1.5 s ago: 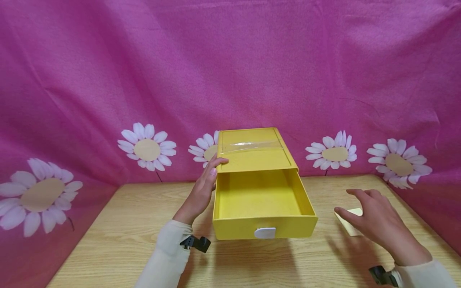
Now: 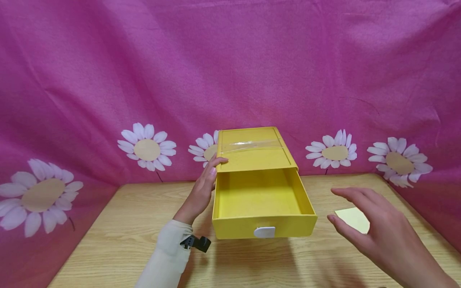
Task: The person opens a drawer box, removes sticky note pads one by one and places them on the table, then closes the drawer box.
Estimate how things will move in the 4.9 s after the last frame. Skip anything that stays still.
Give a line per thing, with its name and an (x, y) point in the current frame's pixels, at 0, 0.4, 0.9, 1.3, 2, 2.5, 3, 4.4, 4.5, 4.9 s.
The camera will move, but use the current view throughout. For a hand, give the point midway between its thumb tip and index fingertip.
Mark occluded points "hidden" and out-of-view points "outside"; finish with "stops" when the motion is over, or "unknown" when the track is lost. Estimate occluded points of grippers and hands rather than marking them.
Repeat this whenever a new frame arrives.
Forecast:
right hand: (329, 202) (328, 209) (320, 218) (318, 223) (310, 231) (304, 235) (296, 238) (278, 237) (277, 236) (273, 235)

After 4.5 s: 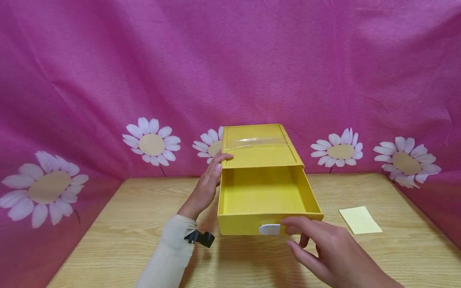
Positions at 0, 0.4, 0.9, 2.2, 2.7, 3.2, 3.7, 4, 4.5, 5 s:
yellow drawer with white handle: (269, 218) (269, 218) (269, 218) (267, 210) (266, 204) (266, 199) (265, 193) (264, 188) (264, 181) (263, 177)
right hand: (283, 234) (279, 233) (277, 231) (275, 217) (274, 211) (273, 206) (272, 200) (272, 194) (270, 186) (269, 182)

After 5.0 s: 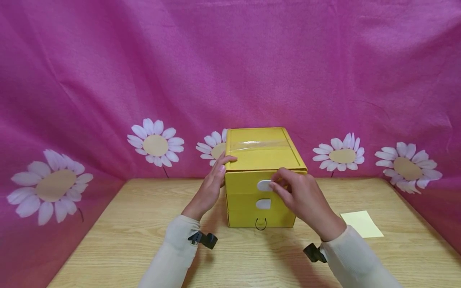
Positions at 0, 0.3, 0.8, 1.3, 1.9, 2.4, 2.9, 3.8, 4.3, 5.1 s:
right hand: (272, 184) (272, 183) (272, 181) (272, 180) (272, 181) (274, 191) (274, 196) (272, 199) stops

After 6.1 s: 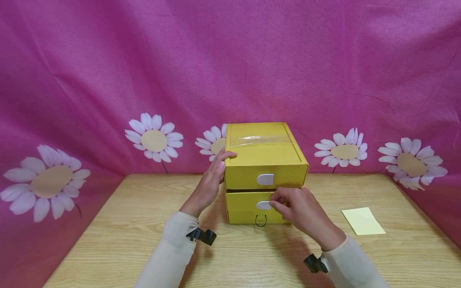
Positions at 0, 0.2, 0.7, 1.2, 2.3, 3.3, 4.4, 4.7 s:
yellow drawer with white handle: (263, 203) (263, 203) (263, 205) (263, 208) (265, 217) (265, 223) (266, 228) (266, 230)
right hand: (271, 203) (272, 203) (272, 204) (273, 208) (278, 220) (280, 226) (282, 231) (283, 234)

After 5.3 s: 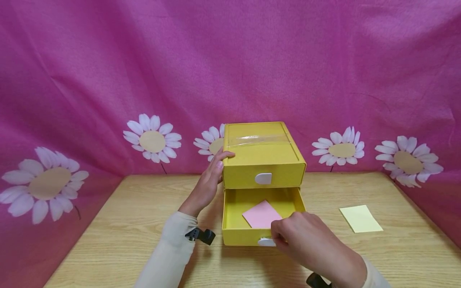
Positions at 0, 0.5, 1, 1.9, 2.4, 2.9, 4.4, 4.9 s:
right hand: (284, 236) (285, 236) (284, 235) (274, 223) (270, 220) (270, 221) (263, 214) (260, 217)

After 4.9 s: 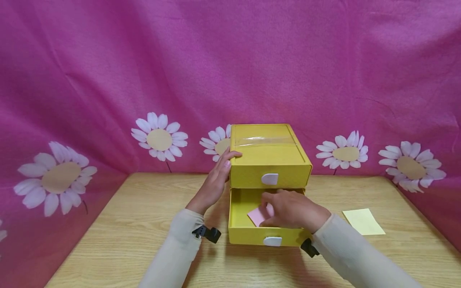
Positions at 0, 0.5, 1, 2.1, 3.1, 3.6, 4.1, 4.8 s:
pink sticky note pad: (263, 214) (264, 214) (262, 215) (264, 210) (268, 207) (269, 207) (270, 205) (279, 206)
right hand: (265, 217) (265, 217) (265, 216) (266, 214) (270, 211) (270, 209) (270, 207) (281, 209)

